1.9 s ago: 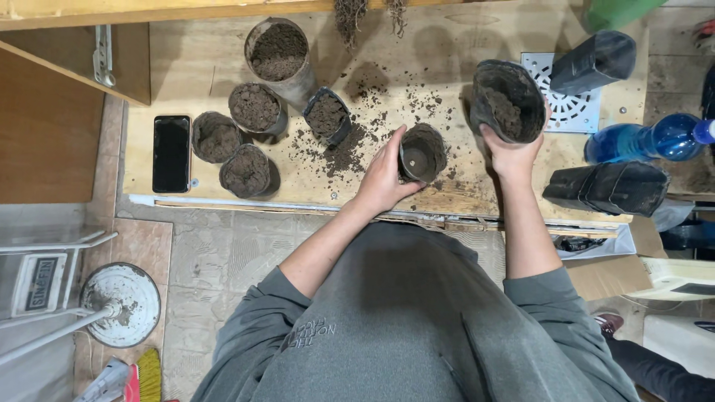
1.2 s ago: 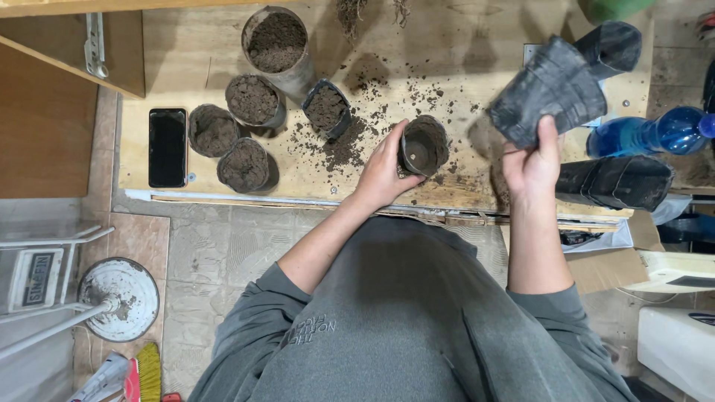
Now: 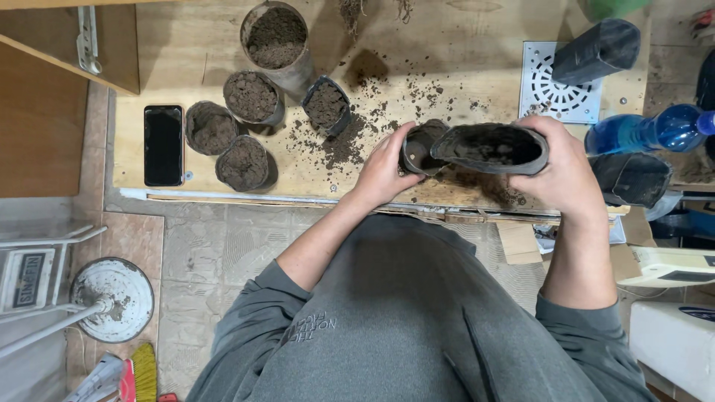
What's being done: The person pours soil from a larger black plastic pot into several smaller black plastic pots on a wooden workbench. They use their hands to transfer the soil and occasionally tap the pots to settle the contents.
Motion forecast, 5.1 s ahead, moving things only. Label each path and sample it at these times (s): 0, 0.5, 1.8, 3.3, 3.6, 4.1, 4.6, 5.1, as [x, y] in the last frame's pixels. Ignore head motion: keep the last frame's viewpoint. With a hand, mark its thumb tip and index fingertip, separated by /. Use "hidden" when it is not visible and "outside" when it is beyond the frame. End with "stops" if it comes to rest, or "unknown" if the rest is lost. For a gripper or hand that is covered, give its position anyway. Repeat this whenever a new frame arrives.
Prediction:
large black plastic pot: [492, 148] [496, 144] [487, 143] [474, 140] stops
right hand: [516, 179]/[523, 123] [523, 176]/[518, 118] [514, 162]/[501, 114] [493, 157]/[492, 117] stops

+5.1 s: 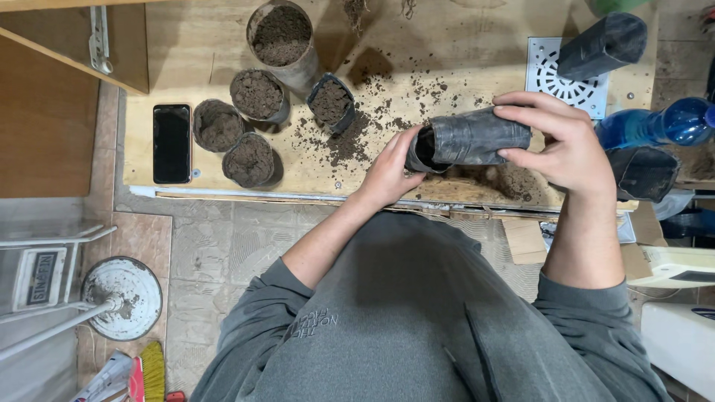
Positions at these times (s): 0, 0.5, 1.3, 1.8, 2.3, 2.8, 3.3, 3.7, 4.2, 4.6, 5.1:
large black plastic pot: [479, 136] [482, 137] [475, 136] [472, 135] [475, 136] [476, 135] [466, 137] stops
right hand: [499, 149]/[497, 112] [501, 149]/[503, 111] [493, 148]/[494, 112] [492, 151]/[488, 114] [495, 153]/[500, 102] [494, 151]/[500, 102] [483, 152]/[484, 117] [484, 151]/[484, 119] [479, 155]/[477, 123] [480, 152]/[477, 117] [481, 149]/[476, 114]

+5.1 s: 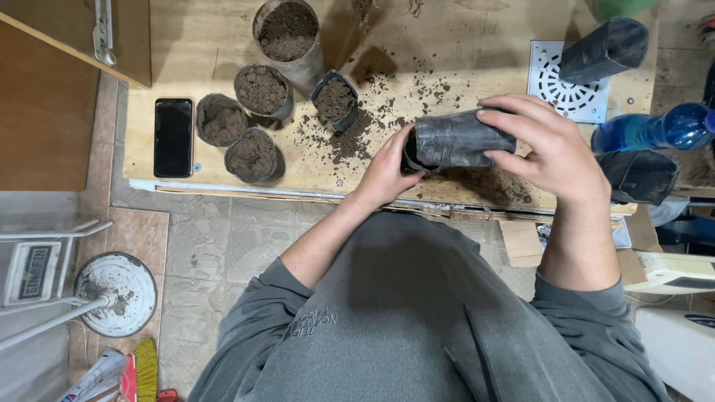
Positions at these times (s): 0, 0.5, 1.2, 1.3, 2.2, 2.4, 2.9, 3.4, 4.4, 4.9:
large black plastic pot: [465, 138] [485, 130] [559, 117] [559, 130] [560, 143] [564, 150] [531, 119] [492, 119] [477, 122] [477, 120]
small round black plastic pot: [417, 154] [422, 148] [433, 146] [433, 146] [434, 147] [434, 146] [435, 145] [428, 147] stops
right hand: [484, 149]/[480, 114] [506, 138]/[504, 97] [579, 122]/[538, 92] [573, 125]/[535, 93] [558, 135]/[528, 103] [562, 133]/[533, 106] [625, 109]/[577, 81] [576, 109]/[532, 78] [553, 116]/[514, 79] [551, 114]/[514, 76]

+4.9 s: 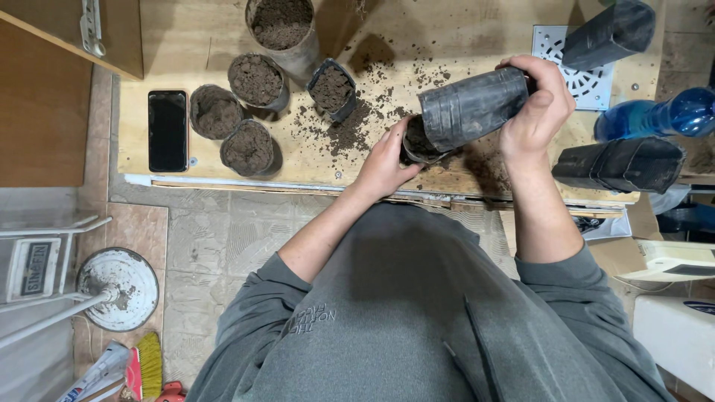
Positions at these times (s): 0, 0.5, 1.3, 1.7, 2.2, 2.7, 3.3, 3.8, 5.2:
large black plastic pot: [473, 109] [505, 104] [469, 118] [486, 107] [514, 101] [480, 114] [474, 106] [472, 110] [498, 95]
left hand: [424, 166]/[410, 115] [401, 161]/[404, 112] [405, 142]/[401, 153] stops
right hand: [548, 103]/[510, 63] [599, 96]/[548, 63] [541, 126]/[506, 73] [561, 109]/[524, 67] [618, 87]/[564, 55] [574, 89]/[523, 61] [567, 82]/[516, 58] [549, 102]/[505, 64] [598, 75]/[544, 46]

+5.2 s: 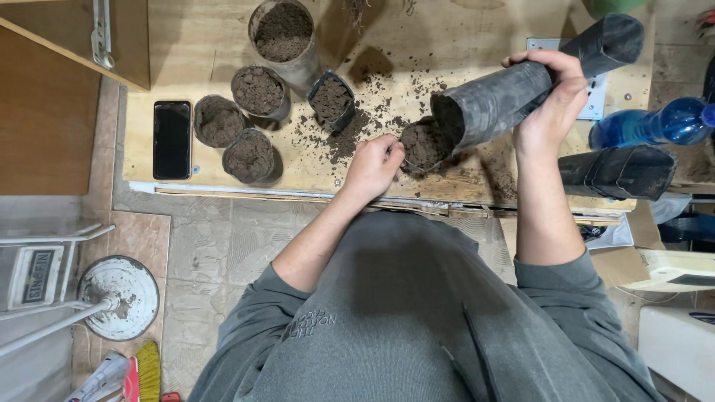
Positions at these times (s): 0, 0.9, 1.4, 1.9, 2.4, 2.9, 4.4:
large black plastic pot: [490, 105] [519, 107] [507, 104] [516, 97] [516, 115] [521, 121] [442, 149]
small round black plastic pot: [423, 146] [418, 147] [331, 153] [315, 147] [304, 131] [303, 122] [298, 122]
left hand: [399, 147]/[403, 163] [386, 152]/[387, 172] [308, 176]/[314, 195] [300, 174]/[310, 188] [294, 161]/[307, 171] [292, 147]/[307, 153] [432, 188]/[415, 115]
right hand: [585, 85]/[534, 58] [619, 93]/[569, 67] [601, 82]/[552, 64] [607, 82]/[565, 68] [610, 91]/[559, 71] [602, 95]/[553, 78] [487, 137]/[465, 130]

